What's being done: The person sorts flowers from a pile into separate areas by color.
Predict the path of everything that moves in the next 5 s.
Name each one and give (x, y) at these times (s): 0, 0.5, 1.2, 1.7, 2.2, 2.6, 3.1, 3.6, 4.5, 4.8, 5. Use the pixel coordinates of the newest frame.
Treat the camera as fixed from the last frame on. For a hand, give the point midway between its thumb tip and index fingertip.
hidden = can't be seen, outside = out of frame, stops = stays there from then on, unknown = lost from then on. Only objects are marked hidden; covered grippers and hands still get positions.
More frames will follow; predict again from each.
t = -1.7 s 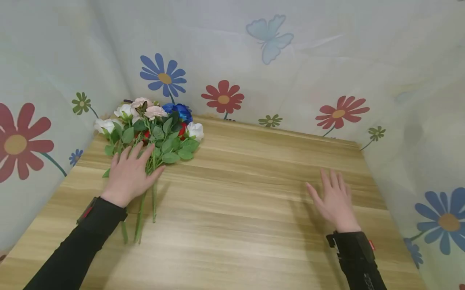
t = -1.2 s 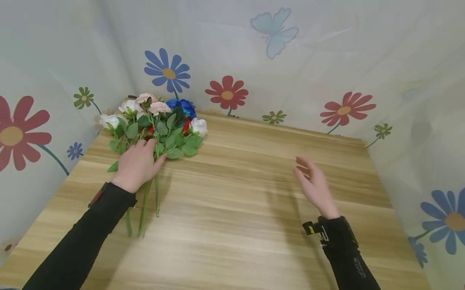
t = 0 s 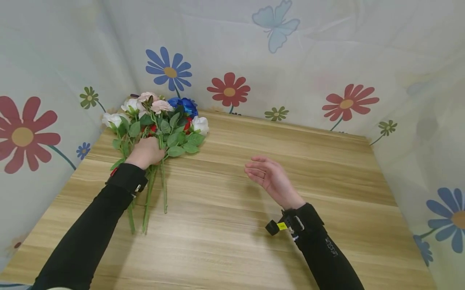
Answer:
pink flower sprig: (158, 134) (161, 132) (168, 127) (202, 125) (230, 131) (239, 134) (243, 140) (254, 145) (307, 154) (324, 157) (337, 160)
left hand: (167, 156) (168, 156) (178, 147) (211, 147) (237, 150) (246, 152) (251, 155) (244, 150) (216, 152) (209, 152) (207, 152)
right hand: (257, 160) (259, 159) (259, 162) (255, 163) (245, 172) (242, 177) (248, 179) (259, 181) (305, 187) (321, 188) (334, 188)

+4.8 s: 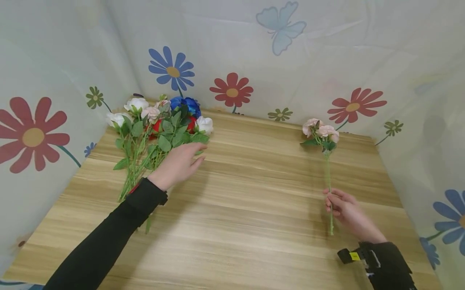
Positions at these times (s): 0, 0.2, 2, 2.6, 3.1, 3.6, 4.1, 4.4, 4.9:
pink flower sprig: (328, 161) (340, 164) (353, 173) (359, 174) stops
right hand: (324, 192) (337, 192) (364, 202) (365, 193) (326, 171) (294, 167) (277, 164) (273, 163) (263, 163)

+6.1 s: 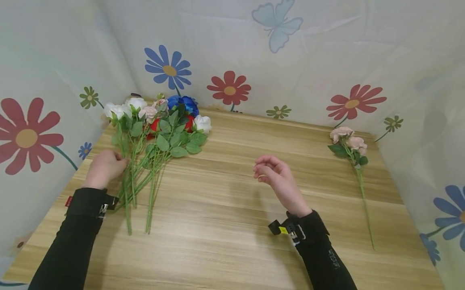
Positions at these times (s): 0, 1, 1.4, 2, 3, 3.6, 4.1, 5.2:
white rose: (122, 145) (177, 129) (207, 129) (222, 133) (229, 136) (233, 140) (238, 142) (277, 154)
left hand: (131, 163) (187, 140) (216, 140) (229, 146) (237, 150) (240, 150) (239, 150) (220, 153)
right hand: (260, 164) (263, 155) (269, 155) (260, 158) (237, 178) (236, 182) (240, 180) (277, 186)

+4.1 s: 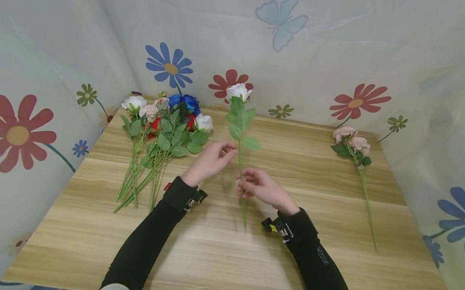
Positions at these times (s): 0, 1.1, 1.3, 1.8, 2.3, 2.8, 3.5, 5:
white rose: (240, 143) (280, 155) (293, 158) (313, 163) (317, 165) (320, 168) (312, 168) (310, 168)
left hand: (241, 150) (222, 153) (218, 153) (211, 153) (208, 155) (206, 157) (206, 158) (175, 154)
right hand: (241, 181) (279, 186) (291, 189) (311, 192) (320, 194) (324, 193) (317, 193) (272, 158)

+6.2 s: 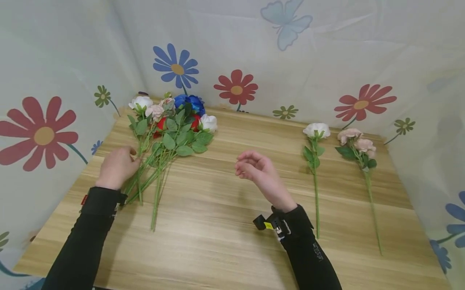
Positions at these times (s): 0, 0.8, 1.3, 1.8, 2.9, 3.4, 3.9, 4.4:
white rose: (140, 141) (138, 141) (137, 136) (147, 127) (224, 124) (233, 128) stops
left hand: (145, 157) (144, 159) (145, 154) (154, 148) (228, 147) (238, 151) (240, 154) (241, 154)
right hand: (241, 162) (241, 163) (241, 164) (244, 165) (246, 173) (241, 183) (238, 190) (239, 191)

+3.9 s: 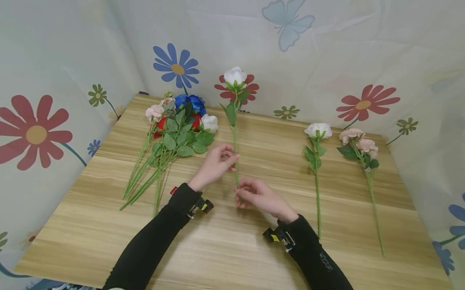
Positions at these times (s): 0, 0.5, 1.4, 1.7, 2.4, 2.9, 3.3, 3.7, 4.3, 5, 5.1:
white rose: (234, 129) (236, 130) (260, 139) (273, 142) (309, 149) (316, 162) (314, 164) (309, 163) (305, 163) (308, 163) (310, 163)
left hand: (241, 154) (242, 154) (234, 157) (227, 158) (220, 160) (220, 161) (220, 162) stops
right hand: (239, 191) (240, 192) (268, 198) (279, 200) (315, 209) (327, 217) (329, 216) (327, 212) (318, 203) stops

